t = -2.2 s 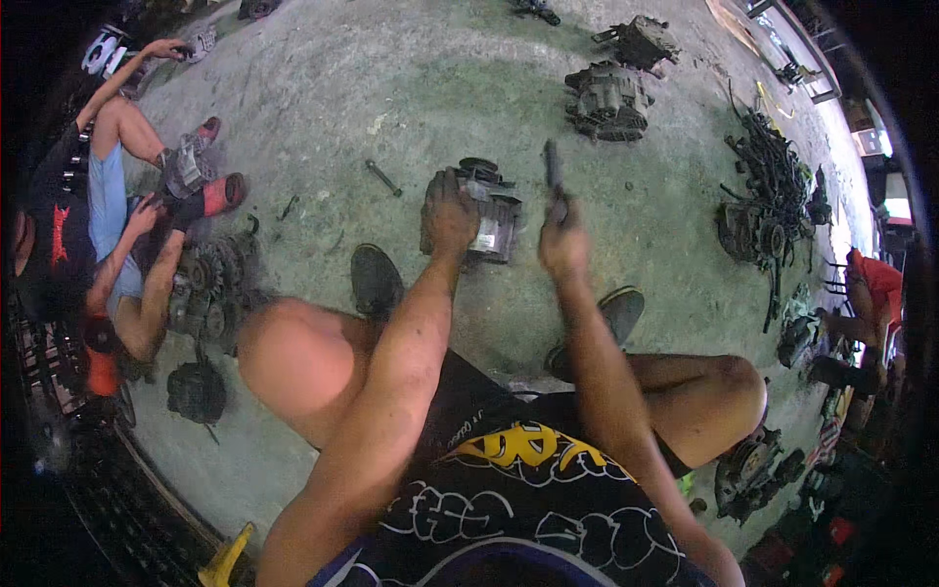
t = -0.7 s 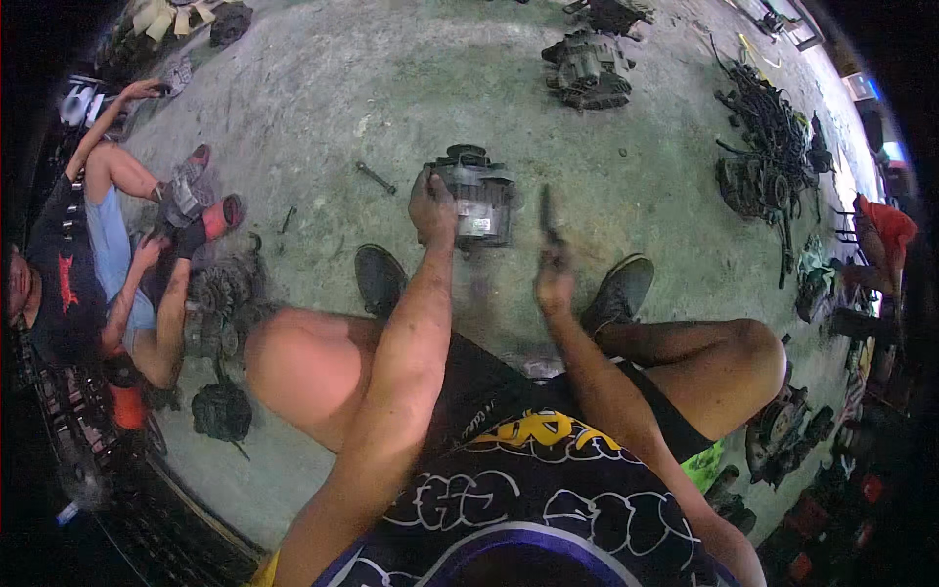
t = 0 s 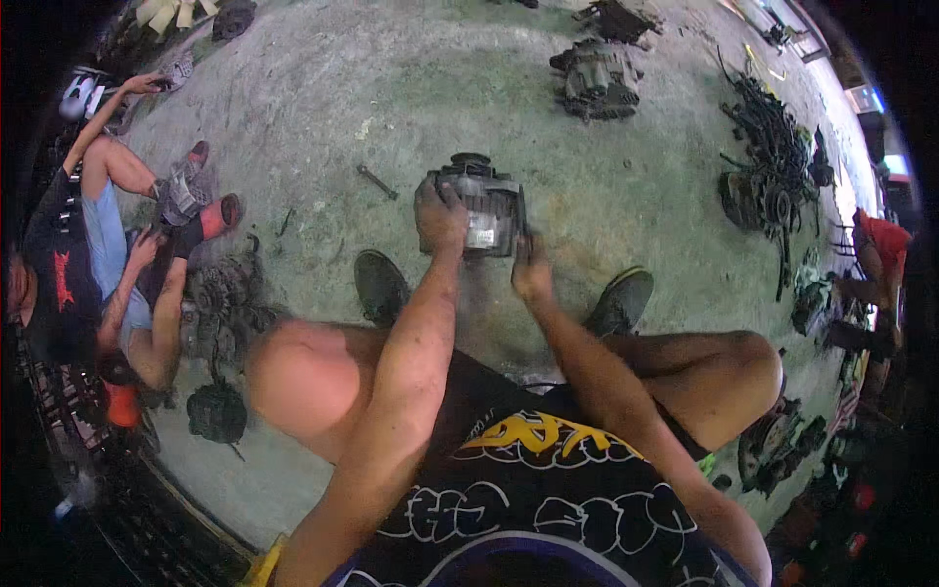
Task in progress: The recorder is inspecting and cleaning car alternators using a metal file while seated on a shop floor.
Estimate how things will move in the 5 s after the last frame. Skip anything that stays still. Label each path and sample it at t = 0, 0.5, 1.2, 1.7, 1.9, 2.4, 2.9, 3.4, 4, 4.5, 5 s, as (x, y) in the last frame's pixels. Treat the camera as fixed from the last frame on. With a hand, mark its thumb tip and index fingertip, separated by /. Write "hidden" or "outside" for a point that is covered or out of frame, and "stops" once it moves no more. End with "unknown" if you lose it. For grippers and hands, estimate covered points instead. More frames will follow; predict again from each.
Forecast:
flat metal file: (522, 217) (525, 198) (530, 211) (529, 194) (522, 222) (558, 234) (529, 208) (534, 205) (536, 204) (533, 213) (527, 220)
left hand: (448, 182)/(431, 174) (451, 181)/(435, 173) (451, 181)/(434, 171) (458, 182)/(441, 174) (450, 181)/(435, 171) (446, 186)/(438, 174) (459, 200)/(441, 190) (470, 203)/(439, 179) (470, 202)/(440, 177) (467, 204)/(433, 183) (452, 207)/(435, 180)
right hand: (519, 232)/(526, 224) (522, 229)/(528, 215) (526, 228)/(539, 217) (525, 224)/(530, 218) (520, 235)/(528, 225) (570, 253)/(561, 253) (554, 207)/(552, 201) (550, 202)/(555, 211) (550, 205)/(554, 218) (547, 223)/(550, 217) (547, 217)/(553, 219)

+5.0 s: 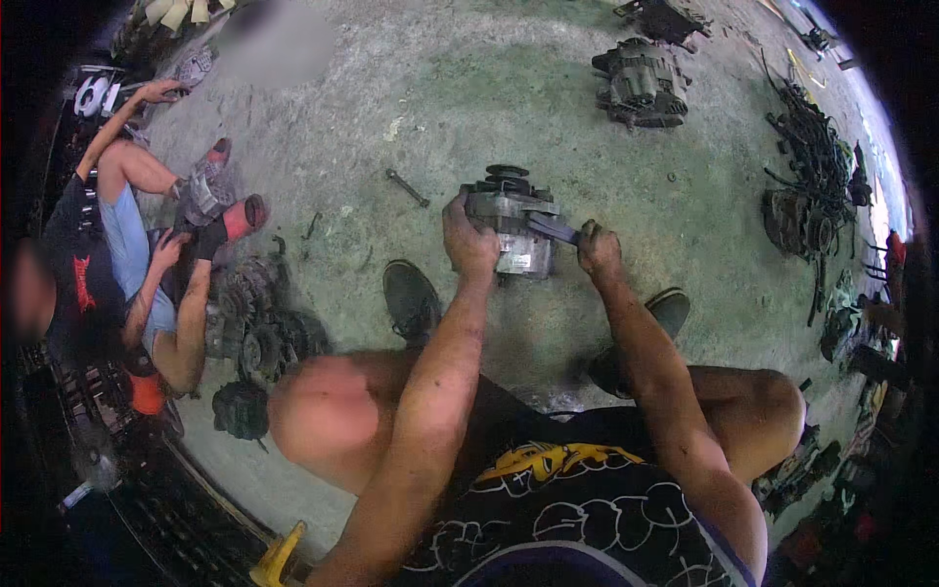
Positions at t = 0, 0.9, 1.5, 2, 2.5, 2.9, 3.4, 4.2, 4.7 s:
flat metal file: (558, 230) (528, 217) (565, 229) (540, 224) (530, 214) (555, 236) (511, 213) (520, 219) (560, 256)
left hand: (479, 220)/(461, 191) (468, 219)/(458, 194) (464, 219)/(455, 195) (465, 220)/(456, 198) (470, 220)/(458, 196) (467, 214)/(455, 194) (467, 214)/(454, 198) (460, 203)/(451, 191) (438, 262)/(439, 212)
right hand: (578, 228)/(584, 229) (558, 219)/(566, 219) (593, 235)/(598, 239) (567, 223)/(571, 227) (564, 235)/(571, 235) (585, 254)/(587, 252) (529, 263)/(533, 231) (518, 271)/(528, 242) (563, 291)/(576, 276)

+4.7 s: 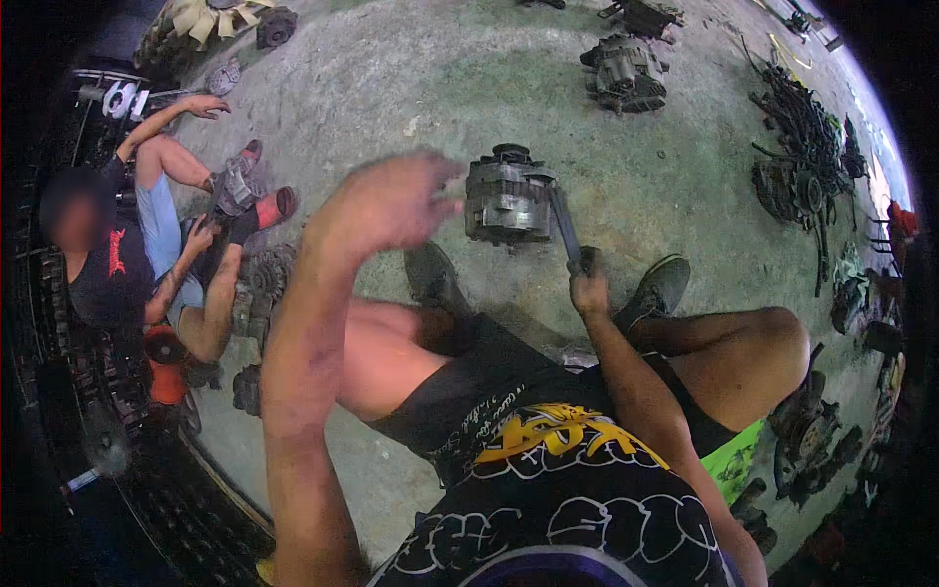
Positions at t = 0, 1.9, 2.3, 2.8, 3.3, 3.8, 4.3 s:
flat metal file: (566, 229) (498, 250) (517, 233) (536, 221) (580, 222) (542, 219) (601, 229)
left hand: (455, 195)/(456, 163) (448, 218)/(457, 172) (457, 229)/(467, 183) (448, 225)/(461, 176) (466, 219)/(471, 177) (449, 223)/(454, 182) (456, 219)/(460, 176)
right hand: (571, 261)/(582, 247) (499, 251)/(510, 267) (530, 232)/(558, 238) (544, 221)/(575, 229) (595, 218)/(628, 237) (553, 211)/(588, 228) (606, 225)/(631, 235)

